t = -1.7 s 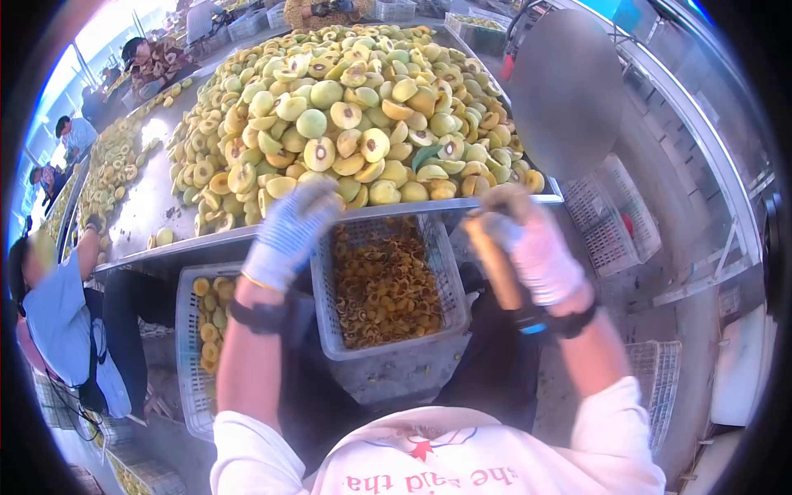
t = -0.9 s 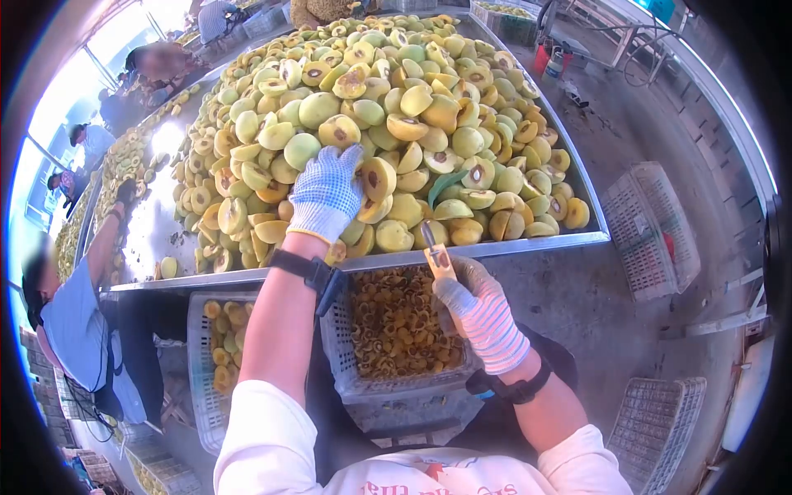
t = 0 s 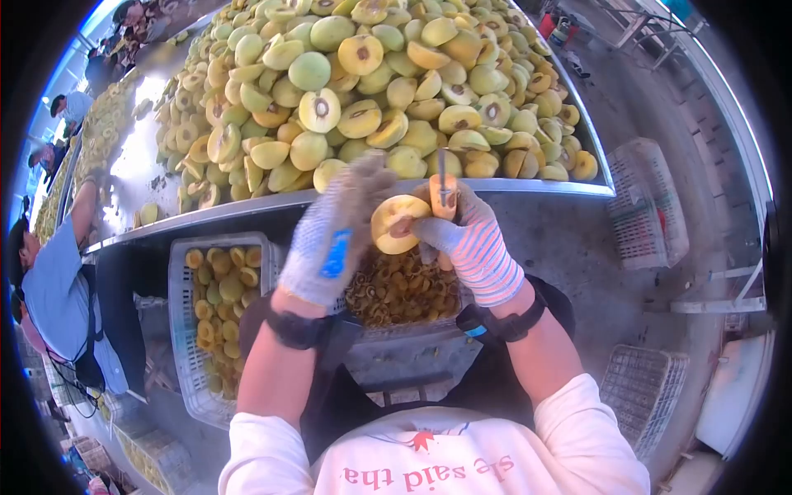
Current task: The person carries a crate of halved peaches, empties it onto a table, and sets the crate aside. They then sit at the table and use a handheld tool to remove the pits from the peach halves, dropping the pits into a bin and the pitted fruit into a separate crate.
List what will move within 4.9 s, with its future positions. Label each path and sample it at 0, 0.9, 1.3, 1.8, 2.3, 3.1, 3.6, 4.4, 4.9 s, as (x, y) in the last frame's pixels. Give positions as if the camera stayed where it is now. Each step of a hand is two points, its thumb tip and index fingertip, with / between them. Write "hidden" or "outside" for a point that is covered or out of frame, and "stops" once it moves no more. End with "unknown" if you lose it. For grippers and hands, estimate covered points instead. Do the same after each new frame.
wooden-handled pitting tool: (443, 192) (403, 234) (397, 248) (396, 249) (392, 264) (417, 268) (416, 231) (387, 232) (381, 243)
pale yellow peach half: (329, 174) (329, 174) (329, 174) (329, 174) (329, 174) (329, 174) (335, 170) (367, 213) (364, 225)
left hand: (373, 195)/(385, 173) (380, 215)/(387, 192) (387, 215)/(396, 207) (373, 192)/(392, 186) (391, 196)/(397, 203) (209, 234)/(200, 227) (350, 174)/(330, 155) (337, 179)/(371, 180) (358, 201)/(373, 197)
right hand: (411, 224)/(414, 201) (414, 253)/(425, 239) (410, 265)/(417, 254) (382, 276)/(389, 266) (370, 295)/(379, 286) (426, 291)/(436, 269) (406, 260)/(421, 240) (387, 257)/(404, 237) (388, 270)/(400, 249)

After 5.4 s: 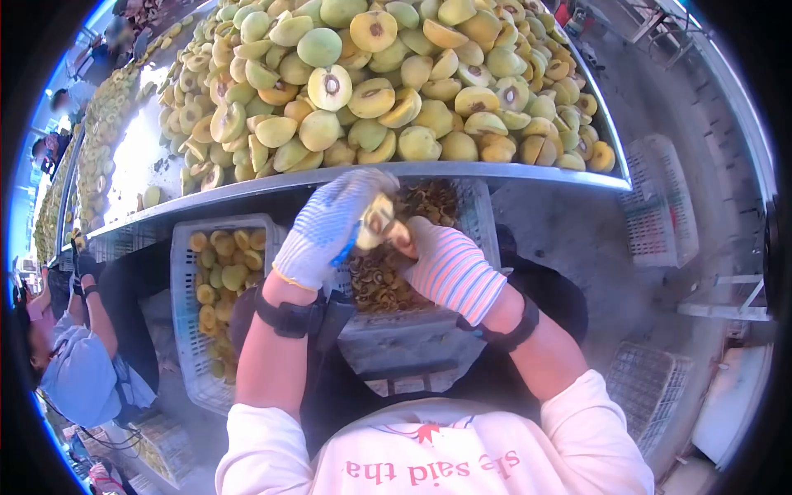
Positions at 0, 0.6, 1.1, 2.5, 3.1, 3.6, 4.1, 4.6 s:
wooden-handled pitting tool: (397, 233) (391, 233) (392, 239) (419, 281) (414, 271) (433, 200) (407, 216) (401, 227)
pale yellow peach half: (375, 220) (383, 198) (384, 202) (367, 220) hidden hidden hidden hidden
pale yellow peach half: hidden hidden hidden hidden hidden (332, 155) (362, 200) (373, 216)
left hand: (368, 178)/(392, 186) (375, 156)/(396, 166) (371, 159)/(389, 163) (325, 157)/(388, 178) (222, 207)/(209, 188) (321, 185)/(320, 151) (331, 162)/(362, 156) (350, 174)/(373, 171)
right hand: (404, 253)/(416, 241) (373, 269)/(376, 265) (370, 281)/(373, 271) (424, 334)/(423, 325) (420, 299)/(430, 274) (411, 234)/(410, 218) (383, 244)/(401, 214) (388, 258)/(412, 237)

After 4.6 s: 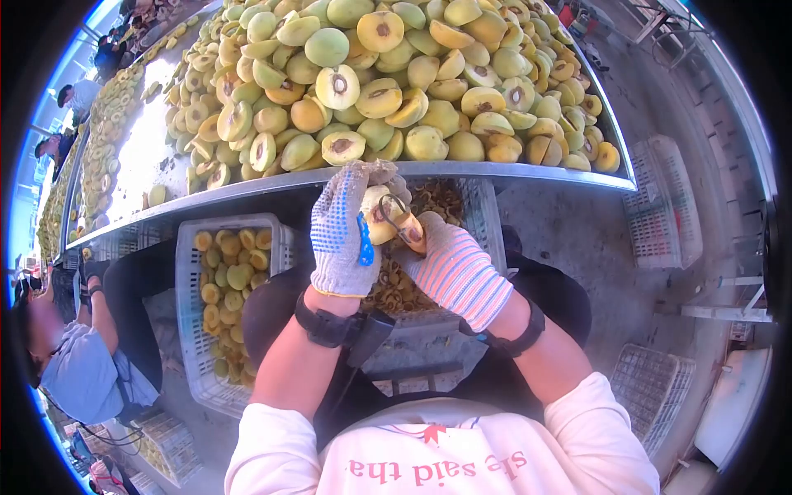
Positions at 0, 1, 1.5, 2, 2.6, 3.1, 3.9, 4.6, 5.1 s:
wooden-handled pitting tool: (408, 226) (436, 239) (583, 404) (621, 339) (399, 192) (392, 227) (390, 238) (437, 253) (417, 250)
pale yellow peach half: (381, 214) (349, 215) hidden hidden hidden hidden hidden hidden hidden
pale yellow peach half: (343, 147) (343, 147) (343, 147) (350, 143) (366, 208) (366, 210) (386, 204) (316, 223) hidden
left hand: (358, 172)/(381, 170) (313, 160)/(356, 170) (173, 271)/(171, 254) (363, 159)/(332, 123) (329, 170)/(359, 153) (333, 156)/(376, 169) (375, 165)/(393, 178) (267, 170)/(326, 187) (325, 145)/(293, 135)
right hand: (396, 256)/(419, 236) (430, 277)/(436, 249) (563, 422)/(564, 410) (598, 363)/(595, 352) (358, 217)/(377, 183) (378, 255)/(395, 228) (373, 275)/(380, 273) (450, 277)/(458, 254) (421, 275)/(435, 251)

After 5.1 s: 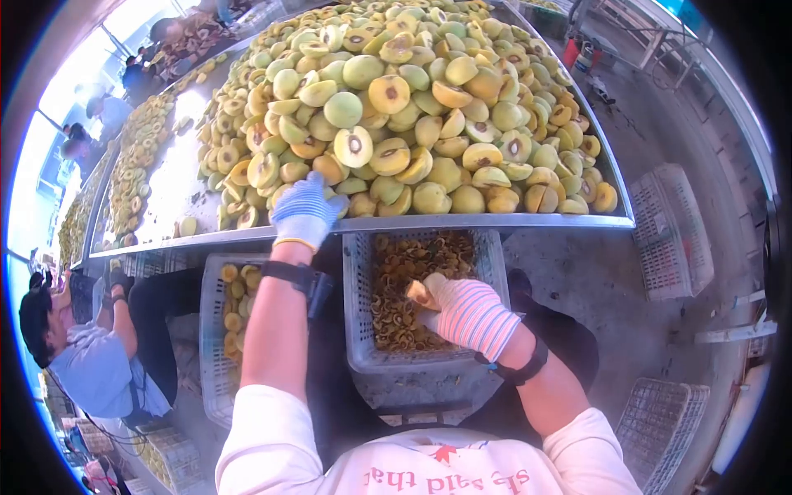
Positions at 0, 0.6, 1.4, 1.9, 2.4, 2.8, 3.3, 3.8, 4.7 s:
wooden-handled pitting tool: (420, 293) (400, 267) (395, 281) (395, 286) (401, 292) (403, 300) (429, 316) (399, 316) (402, 282)
greenish-yellow peach half: (314, 196) (372, 251) (382, 260) (394, 257) (403, 264) (407, 276) (359, 270) hidden hidden
pale yellow peach half: (287, 201) (287, 201) (287, 201) (287, 201) (287, 201) (287, 201) (287, 201) (285, 202) (384, 261)
left hand: (343, 199)/(315, 188) (349, 227)/(378, 214) (379, 246)/(382, 238) (386, 225)/(398, 228) (396, 232)/(409, 235) (400, 241)/(413, 251) (311, 223)/(369, 240) (273, 206)/(252, 198) (349, 222)/(390, 228)
right hand: (422, 315)/(436, 295) (385, 293)/(407, 272) (396, 309)/(406, 287) (381, 320)/(384, 314) (384, 323)/(387, 317) (396, 337)/(400, 337) (427, 346)/(436, 331) (397, 341)/(409, 321) (392, 304)/(412, 285)

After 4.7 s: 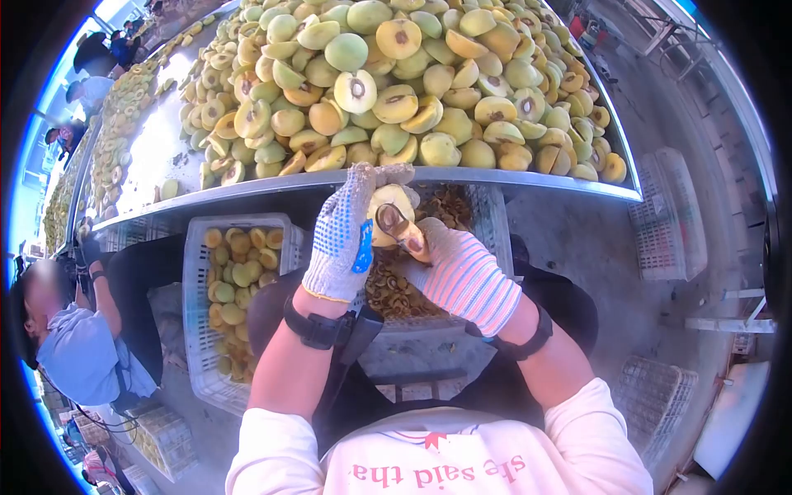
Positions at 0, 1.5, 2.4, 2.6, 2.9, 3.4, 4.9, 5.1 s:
wooden-handled pitting tool: (411, 238) (399, 245) (435, 261) (432, 271) (433, 274) (430, 248) (408, 247) (413, 248)
pale yellow peach half: (390, 214) (382, 219) (379, 213) (255, 245) hidden hidden hidden hidden
golden peach half: hidden hidden hidden hidden hidden (282, 156) (397, 217) (394, 219)
left hand: (356, 164)/(401, 175) (352, 178)/(383, 185) (329, 160)/(394, 180) (224, 212)/(249, 208) (302, 162)/(276, 163) (280, 146)/(276, 146) (397, 187)/(405, 185) (377, 171)/(411, 178)
right hand: (400, 263)/(422, 242) (378, 275)/(384, 255) (435, 311)/(431, 302) (451, 290)/(460, 272) (442, 296)/(449, 277) (433, 272)/(444, 253) (398, 271)/(408, 246) (394, 284)/(398, 271)

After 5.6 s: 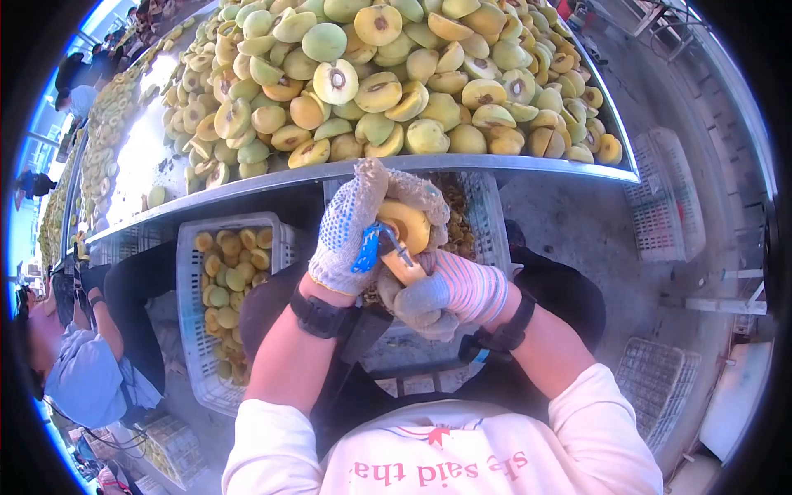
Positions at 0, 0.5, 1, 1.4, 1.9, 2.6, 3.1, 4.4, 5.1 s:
wooden-handled pitting tool: (400, 260) (439, 273) (442, 214) (453, 174) (424, 202) (421, 218) (410, 240) (436, 246) (391, 209)
yellow peach half: (309, 153) (309, 153) (310, 147) (402, 197) (403, 196) (392, 195) (398, 201) hidden hidden
left hand: (367, 159)/(425, 200) (220, 208)/(212, 205) (326, 152)/(291, 124) (378, 203)/(379, 142) (382, 169)/(415, 159) (361, 165)/(390, 151) (367, 167)/(386, 156) (344, 135)/(303, 121) (320, 149)/(351, 139)
right hand: (398, 310)/(399, 302) (452, 297)/(459, 276) (432, 245)/(444, 219) (430, 208)/(415, 192) (407, 218)/(418, 189) (399, 244)/(406, 217) (392, 283)/(399, 286) (428, 290)/(432, 260) (379, 237)/(402, 216)

